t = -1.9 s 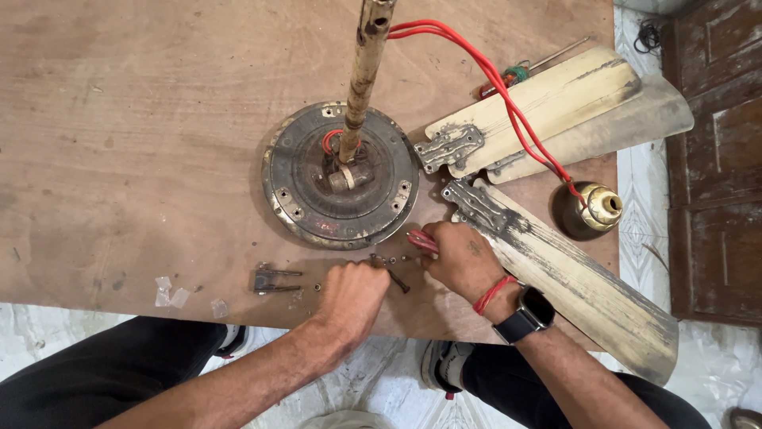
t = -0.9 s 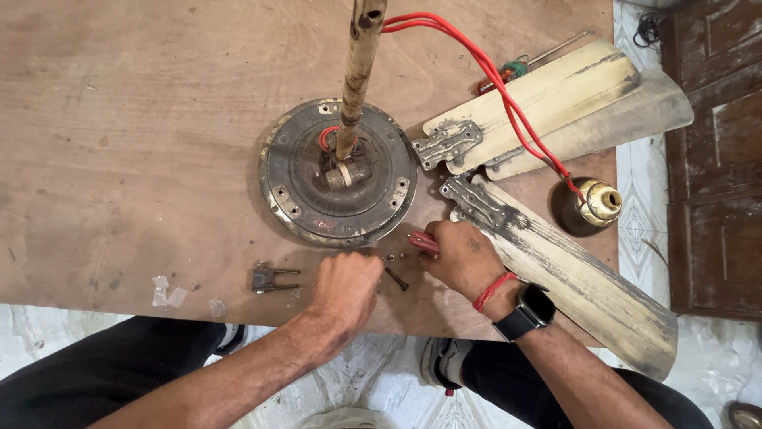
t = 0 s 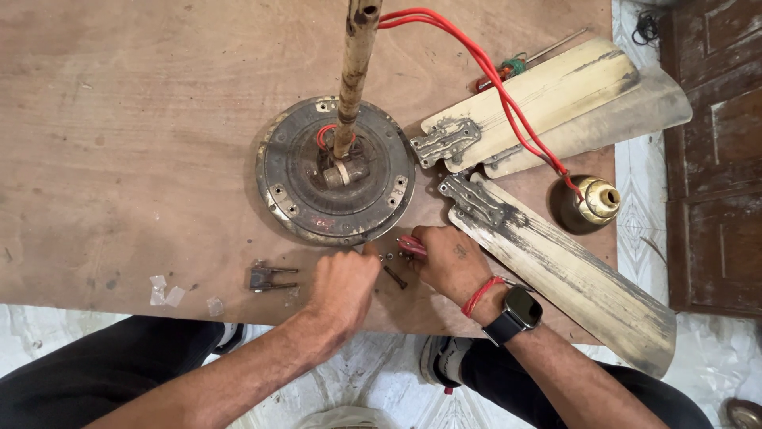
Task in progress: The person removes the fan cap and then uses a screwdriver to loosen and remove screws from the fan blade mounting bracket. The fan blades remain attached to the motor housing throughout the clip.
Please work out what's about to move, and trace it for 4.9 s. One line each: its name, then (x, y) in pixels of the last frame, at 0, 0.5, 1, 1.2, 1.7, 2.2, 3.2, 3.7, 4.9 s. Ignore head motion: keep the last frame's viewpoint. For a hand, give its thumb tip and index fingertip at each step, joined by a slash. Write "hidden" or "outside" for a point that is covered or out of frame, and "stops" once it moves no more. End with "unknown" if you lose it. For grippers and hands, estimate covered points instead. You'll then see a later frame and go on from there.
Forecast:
left hand: (354, 285)/(361, 282) (357, 277)/(360, 276) (359, 274)/(365, 265) (358, 276)/(362, 273) (359, 272)/(365, 262) (360, 271)/(367, 260) (360, 277)/(370, 260) (366, 278)/(376, 263) (367, 277)/(377, 261)
right hand: (411, 263)/(415, 247) (413, 260)/(417, 250) (414, 261)/(417, 244) (413, 260)/(414, 243) (407, 262)/(408, 242) (405, 262)/(402, 243) (404, 262)/(401, 245) (418, 261)/(410, 240) (416, 260)/(398, 235)

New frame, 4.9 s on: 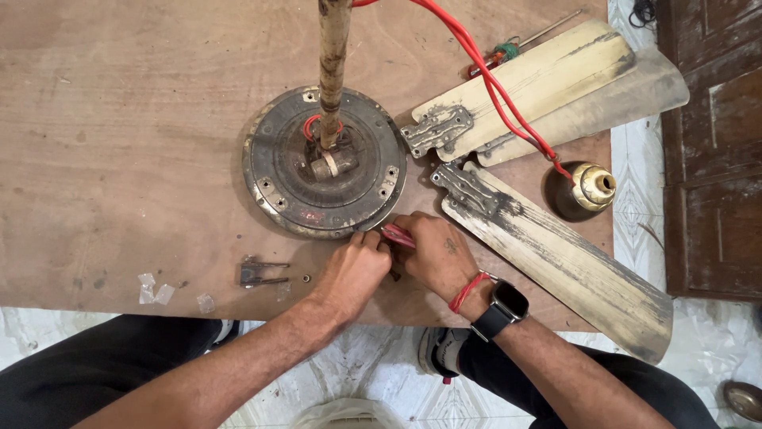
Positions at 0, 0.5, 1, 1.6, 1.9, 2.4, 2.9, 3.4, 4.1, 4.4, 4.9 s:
red-handled screwdriver: (400, 236) (400, 237) (396, 244) (385, 259) (381, 261) (380, 263) (404, 243) (394, 260) (394, 241) (397, 245) (416, 231)
long dark bolt: (395, 274) (395, 274) (395, 274) (395, 274) (395, 274) (395, 274) (395, 274) (386, 279) (382, 291) stops
bunch of small screws: hidden hidden (380, 257) (371, 266) (366, 272) (362, 272) (368, 286) stops
left hand: (361, 269)/(371, 253) (360, 268)/(370, 254) (351, 282)/(358, 273) (342, 289)/(352, 278) (336, 287)/(348, 280) (338, 285)/(347, 279) (338, 281)/(347, 277) (338, 284)/(345, 277) (336, 280)/(344, 276) (338, 280)/(346, 274) (366, 268)/(355, 261)
right hand: (410, 252)/(392, 227) (404, 249)/(394, 232) (394, 256)/(386, 244) (388, 273)/(382, 256) (375, 275)/(378, 260) (367, 283)/(378, 264) (396, 265)/(401, 248) (390, 281)/(392, 265) (395, 249)/(382, 230) (396, 251)/(388, 239) (391, 242)/(413, 238)

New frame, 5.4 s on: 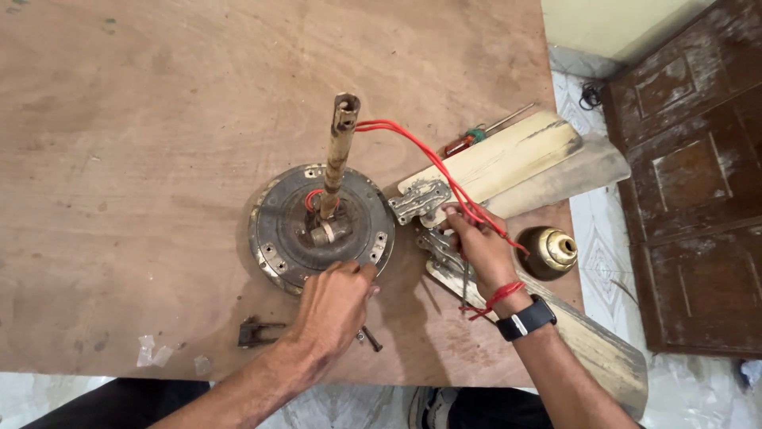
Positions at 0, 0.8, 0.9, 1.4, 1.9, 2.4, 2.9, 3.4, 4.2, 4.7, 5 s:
red-handled screwdriver: (468, 224) (445, 247) (443, 249) (424, 255) (408, 260) (413, 260) (413, 259) (411, 260) stops
cream fan blade with metal bracket: (552, 319) (552, 322) (552, 322) (527, 318) (520, 312) (517, 310) stops
left hand: (373, 292)/(367, 282) (344, 302)/(357, 278) (342, 305)/(357, 280) (339, 312)/(356, 288) (344, 308)/(357, 293) (352, 303)/(361, 284) (352, 302)/(365, 279) (351, 305)/(365, 275) (349, 303)/(365, 264) (350, 301)/(369, 258) (349, 300)/(372, 256)
right hand: (450, 212)/(444, 211) (426, 263)/(443, 238) (424, 267)/(440, 245) (403, 268)/(409, 241) (386, 273)/(397, 240) stops

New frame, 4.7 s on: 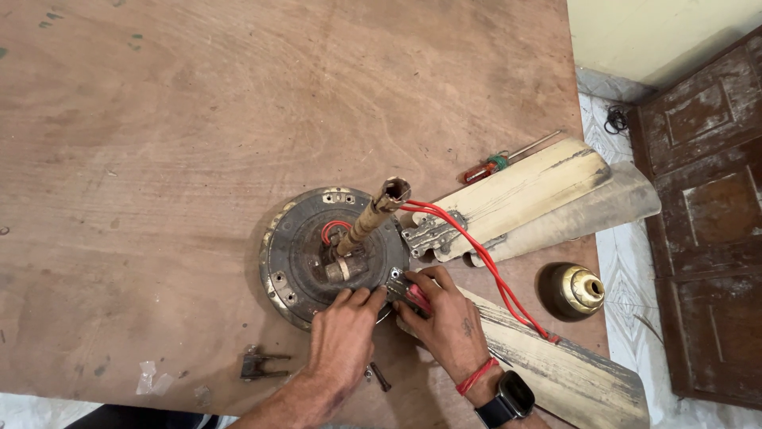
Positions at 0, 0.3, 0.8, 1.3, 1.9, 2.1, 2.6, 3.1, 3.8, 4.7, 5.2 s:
red-handled screwdriver: (419, 297) (416, 297) (417, 299) (418, 299) (416, 299) (415, 300) (415, 300) (414, 301) (415, 299) (380, 366) (378, 368)
right hand: (399, 307)/(409, 275) (399, 309)/(409, 277) (397, 309)/(407, 281) (398, 310)/(409, 280) (398, 307)/(409, 277) (398, 308)/(407, 277) (397, 310)/(404, 274) (396, 310)/(405, 277) (397, 309)/(406, 277) (372, 384)/(373, 364) (368, 385)/(375, 367)

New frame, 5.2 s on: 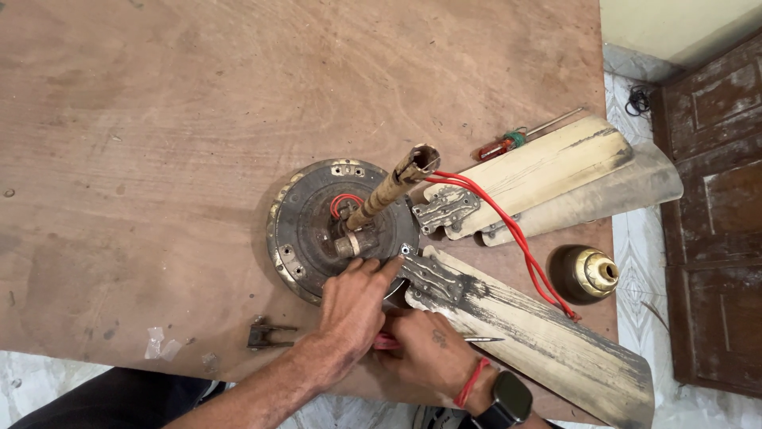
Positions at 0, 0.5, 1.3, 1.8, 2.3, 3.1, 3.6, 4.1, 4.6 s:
red-handled screwdriver: (388, 342) (444, 264) (430, 251) (428, 252) (428, 252) (469, 215) (462, 230) (457, 231) (454, 233)
right hand: (378, 358)/(385, 341) (426, 275)/(430, 260) (421, 257)/(420, 242) (418, 255)/(417, 242) (413, 255)/(418, 243) (459, 219)/(463, 187) (462, 229)/(493, 200) (454, 230)/(482, 199) (444, 236)/(482, 207)

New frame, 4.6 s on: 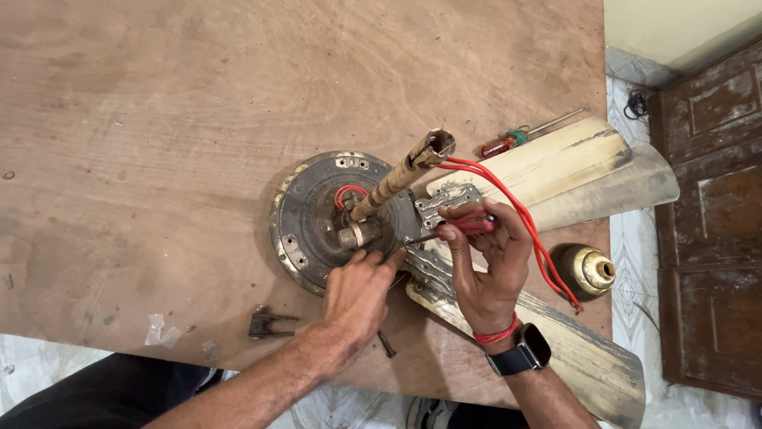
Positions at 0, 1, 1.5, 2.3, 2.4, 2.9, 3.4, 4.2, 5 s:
red-handled screwdriver: (458, 228) (435, 243) (440, 239) (453, 233) (452, 234) (452, 237) (445, 242) (444, 259) (455, 262)
cream fan blade with metal bracket: (538, 321) (542, 335) (543, 333) (542, 333) (542, 333) (543, 333) (542, 335) (543, 340) (547, 350)
left hand: (368, 304)/(396, 251) (363, 296)/(395, 252) (362, 296)/(396, 248) (360, 301)/(394, 248) (363, 302)/(395, 249) (368, 303)/(393, 250) (369, 304)/(394, 250) (367, 296)/(395, 250) (362, 284)/(393, 248)
right hand: (448, 231)/(488, 202) (437, 258)/(455, 235) (439, 252)/(461, 231) (469, 238)/(486, 224) (471, 240)/(486, 228) (469, 241)/(486, 233) (449, 248)/(475, 236) (439, 266)/(479, 260) (453, 275)/(494, 272)

